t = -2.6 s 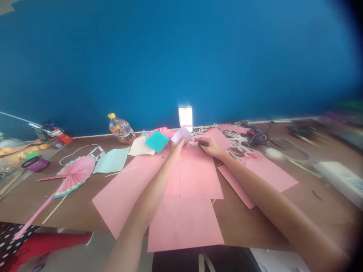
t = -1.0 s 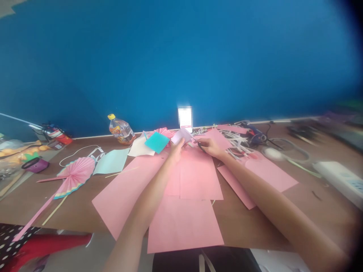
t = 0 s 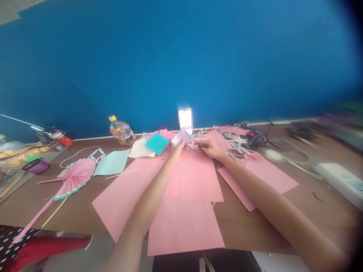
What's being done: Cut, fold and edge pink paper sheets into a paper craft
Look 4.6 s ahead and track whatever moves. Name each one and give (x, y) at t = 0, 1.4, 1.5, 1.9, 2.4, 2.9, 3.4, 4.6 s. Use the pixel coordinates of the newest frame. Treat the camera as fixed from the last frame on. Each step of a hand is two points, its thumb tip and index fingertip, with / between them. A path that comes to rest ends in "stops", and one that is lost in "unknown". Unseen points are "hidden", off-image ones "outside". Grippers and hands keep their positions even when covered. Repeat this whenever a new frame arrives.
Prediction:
right hand: (197, 148)/(193, 145) (198, 147)/(194, 146) (199, 147)/(194, 146) (198, 148)/(194, 147) (198, 146)/(194, 145) (197, 147)/(194, 144) (197, 147)/(194, 145) (201, 141)/(202, 136)

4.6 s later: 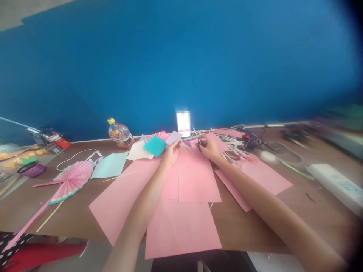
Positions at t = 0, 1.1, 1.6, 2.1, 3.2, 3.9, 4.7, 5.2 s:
black-handled scissors: (199, 140) (205, 144) (204, 139) hidden (207, 144) stops
lilac paper square: (173, 138) (160, 140) stops
left hand: (179, 140)/(176, 134) (190, 147)/(192, 144) (191, 152)/(194, 146) (187, 150)/(192, 148) (188, 148)/(192, 149) (190, 150)/(193, 149) stops
right hand: (199, 143)/(200, 138) (210, 144)/(212, 136) (210, 143)/(207, 141) (202, 149)/(192, 143) (201, 146)/(199, 148) (224, 138)/(219, 134) (228, 138)/(222, 135) unknown

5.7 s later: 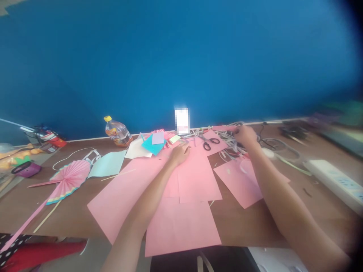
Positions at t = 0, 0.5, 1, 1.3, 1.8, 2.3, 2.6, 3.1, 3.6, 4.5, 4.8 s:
small red glue tube: hidden hidden hidden hidden hidden hidden (222, 126) (228, 117) (236, 118) (230, 121) (226, 122)
right hand: (237, 135)/(234, 133) (241, 136)/(235, 131) (225, 141)/(224, 143) (217, 136)/(222, 141) (222, 142)/(210, 139) (223, 144)/(217, 141) (224, 132)/(221, 125) (231, 118)/(228, 116) (235, 121)/(235, 121) (230, 121)/(231, 122) (227, 123)/(227, 124)

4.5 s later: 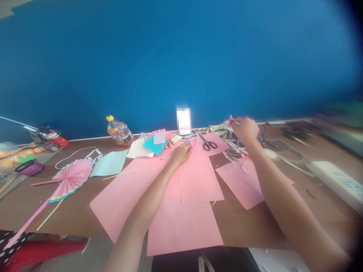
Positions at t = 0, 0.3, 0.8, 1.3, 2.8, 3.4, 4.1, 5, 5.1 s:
small red glue tube: (233, 121) (228, 122) (220, 126) (232, 122) (198, 138) (200, 138) stops
pink paper sheet: (200, 176) (200, 176) (200, 176) (200, 176) (200, 176) (198, 172) (193, 176) (187, 175) (192, 175)
left hand: (190, 149)/(193, 149) (190, 149)/(194, 149) (212, 137)/(209, 130) (211, 126)/(211, 130) (189, 148)/(188, 147) (182, 153)/(184, 153) (179, 144)/(179, 145) (181, 144)/(184, 144) (186, 146)/(189, 145)
right hand: (232, 121)/(234, 122) (229, 123)/(229, 124) (224, 128)/(224, 130) (232, 123)/(230, 125) (201, 141)/(197, 142) (207, 150)/(201, 149) (207, 152)/(200, 150) (209, 147)/(204, 149) (209, 145)/(205, 148)

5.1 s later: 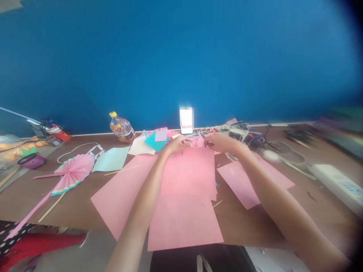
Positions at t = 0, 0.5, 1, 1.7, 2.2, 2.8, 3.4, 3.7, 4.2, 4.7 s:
pink paper sheet: (194, 173) (201, 173) (205, 174) stops
left hand: (188, 144)/(191, 143) (190, 152)/(192, 150) (196, 140)/(196, 139) (197, 142)/(196, 143) (179, 140)/(180, 143) (187, 142)/(191, 139) (196, 141)/(194, 144) (196, 139)/(194, 142) (195, 138)/(194, 140) (190, 134)/(188, 133)
right hand: (212, 144)/(207, 147) (209, 142)/(202, 137) (206, 141)/(199, 140) (202, 141)/(198, 138) (204, 141)/(199, 138) (202, 142)/(197, 140) (200, 142)/(197, 141) (200, 141)/(198, 142) (199, 141)/(198, 143) (201, 140)/(202, 143)

